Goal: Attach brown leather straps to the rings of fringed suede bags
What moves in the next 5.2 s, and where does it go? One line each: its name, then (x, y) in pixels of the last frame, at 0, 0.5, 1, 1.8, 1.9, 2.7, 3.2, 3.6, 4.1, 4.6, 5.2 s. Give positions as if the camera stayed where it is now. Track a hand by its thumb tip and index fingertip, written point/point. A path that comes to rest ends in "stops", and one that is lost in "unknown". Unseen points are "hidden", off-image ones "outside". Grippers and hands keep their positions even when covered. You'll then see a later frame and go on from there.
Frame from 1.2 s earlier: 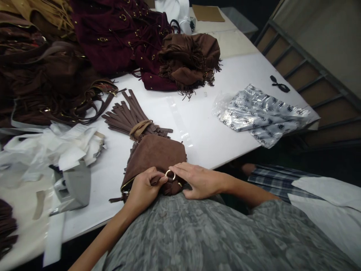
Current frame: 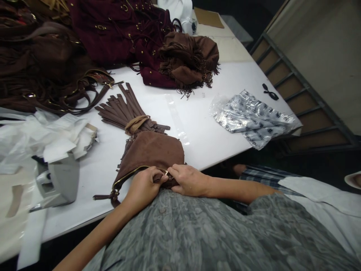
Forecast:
small brown fringed suede bag: (150, 157) (149, 158) (152, 157) (157, 152) (157, 152) (153, 149) (153, 150) (153, 149) (153, 149) (158, 147) (155, 148)
brown leather strap: (157, 178) (160, 181) (159, 178) (154, 168) (152, 167) (139, 182) (133, 193) (145, 185) (140, 191) (136, 184) (142, 182)
left hand: (165, 176)/(163, 183) (167, 180)/(164, 186) (172, 178)/(171, 183) (168, 167)/(166, 168) (165, 164)/(163, 166) (161, 160)/(160, 159) (162, 160)/(159, 162) (171, 160)/(168, 159) (161, 158)/(159, 162) (167, 156)/(161, 156) (165, 154)/(161, 157)
right hand: (171, 189)/(168, 177) (170, 187)/(168, 178) (170, 184)/(168, 174) (162, 180)/(161, 172) (160, 176)/(162, 174) (162, 166)/(161, 167) (156, 173)/(158, 153) (173, 153)/(168, 159) (164, 166)/(163, 152) (157, 169)/(163, 152) (161, 159)/(164, 156)

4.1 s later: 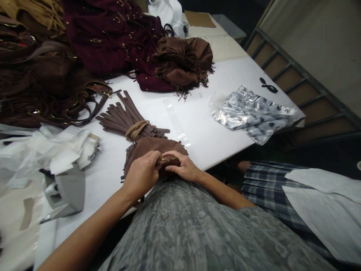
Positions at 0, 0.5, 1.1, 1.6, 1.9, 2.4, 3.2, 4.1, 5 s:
small brown fringed suede bag: (153, 153) (158, 151) (155, 152) (154, 150) (144, 154) (160, 154) (159, 156) (157, 158) (155, 158)
brown leather strap: (143, 196) (138, 189) (145, 187) (142, 185) (129, 189) (153, 187) (156, 167) (152, 172) (149, 172)
left hand: (162, 162)/(160, 165) (167, 159)/(161, 160) (166, 157)/(162, 161) (162, 152)/(158, 159) (167, 155)/(160, 164) (174, 163)/(167, 171) (169, 165)/(167, 165) (168, 166)/(164, 172) (163, 165)/(157, 177)
right hand: (165, 170)/(163, 156) (159, 172)/(164, 156) (162, 162)/(165, 159) (154, 169)/(162, 150) (155, 169)/(163, 154) (165, 173)/(172, 169) (167, 171)/(172, 169) (160, 180)/(168, 173) (158, 180)/(162, 171)

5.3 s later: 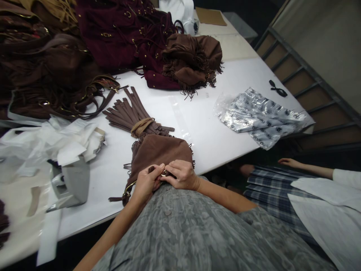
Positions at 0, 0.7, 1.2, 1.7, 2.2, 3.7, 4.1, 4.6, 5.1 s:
small brown fringed suede bag: (159, 156) (158, 157) (157, 153) (157, 152) (158, 153) (157, 157) (157, 157) (151, 157) (146, 155)
brown leather strap: (152, 171) (153, 181) (150, 177) (152, 176) (153, 174) (149, 181) (147, 183) (149, 179) (134, 201)
left hand: (166, 164)/(158, 176) (157, 177)/(162, 171) (160, 168)/(165, 157) (164, 173)/(168, 164) (163, 173)/(165, 171) (159, 174)/(158, 181) (145, 175)/(151, 173) (150, 171)/(156, 163) (154, 165)/(163, 159)
right hand: (161, 178)/(165, 172) (164, 176)/(166, 170) (160, 184)/(162, 174) (162, 184)/(165, 174) (163, 186)/(164, 174) (158, 187)/(160, 177) (158, 187)/(160, 178) (155, 183)/(156, 173) (154, 173)/(157, 175)

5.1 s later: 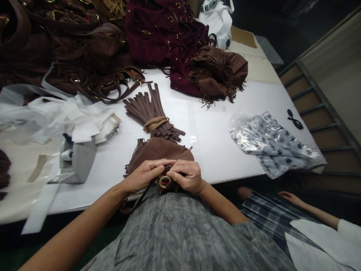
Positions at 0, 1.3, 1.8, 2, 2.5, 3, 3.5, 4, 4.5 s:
small brown fringed suede bag: (161, 157) (169, 157) (168, 151) (168, 147) stops
brown leather strap: (139, 199) (161, 177) (161, 178) (162, 170) (156, 159) (156, 157) (163, 165) stops
left hand: (166, 168)/(175, 163) (175, 167)/(171, 176) (171, 164)/(167, 174) (170, 159)/(166, 167) (164, 153)/(164, 162) (167, 156)/(165, 163) (159, 165)/(162, 165) (164, 161)/(167, 160) (163, 163)/(166, 163)
right hand: (167, 177)/(167, 179) (173, 182)/(169, 167) (169, 175)/(169, 168) (168, 168)/(169, 163) (167, 162)/(167, 161) (167, 164)/(166, 162) (167, 165)/(167, 162) (168, 166)/(168, 164) (168, 162)/(168, 166)

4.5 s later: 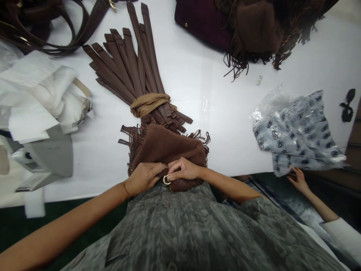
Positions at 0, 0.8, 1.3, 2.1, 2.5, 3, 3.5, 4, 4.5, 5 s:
small brown fringed suede bag: (168, 153) (167, 154) (167, 156) (170, 155) (170, 156) (169, 160) (168, 159) (167, 162) (168, 163) (152, 175)
brown leather strap: (162, 172) (159, 174) (160, 175) (137, 193) (138, 194) (143, 191) (138, 193) (142, 196) (146, 191) (119, 181)
left hand: (161, 174)/(166, 172) (162, 174)/(160, 183) (168, 180)/(160, 186) (167, 169)/(155, 174) (166, 171)/(152, 175) (158, 171)/(149, 185) (159, 174)/(146, 185) (159, 184)/(146, 194) (150, 188)/(140, 200) (95, 200)/(98, 194)
right hand: (168, 180)/(168, 181) (169, 181)/(168, 182) (167, 185)/(169, 185) (160, 178)/(160, 167) (155, 183)/(159, 171) (153, 192)/(158, 182) (153, 199)/(157, 186) (154, 208)/(157, 194) (156, 204)/(158, 193) (170, 197)/(171, 190)

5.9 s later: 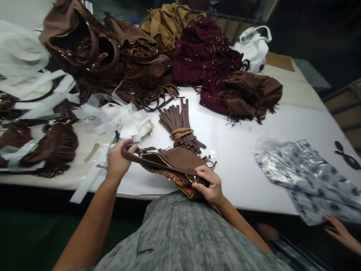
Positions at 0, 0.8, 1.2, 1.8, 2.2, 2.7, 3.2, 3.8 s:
small brown fringed suede bag: (179, 169) (193, 170) stops
brown leather strap: (148, 163) (140, 183) (149, 181) (145, 186) (164, 174) (152, 179) (156, 181) (155, 184)
left hand: (138, 145)/(134, 140) (183, 174)/(192, 167) (186, 172)/(196, 165) (175, 175)/(183, 168) (182, 167)/(182, 172) (180, 172)/(171, 183) (183, 179)/(172, 190) (181, 178)/(172, 188)
right hand: (193, 184)/(193, 176) (188, 189)/(188, 182) (189, 181)/(190, 182) (180, 186)/(183, 182) (182, 191)/(185, 183) (180, 197)/(182, 187) (179, 200)/(181, 190) (178, 202)/(180, 191)

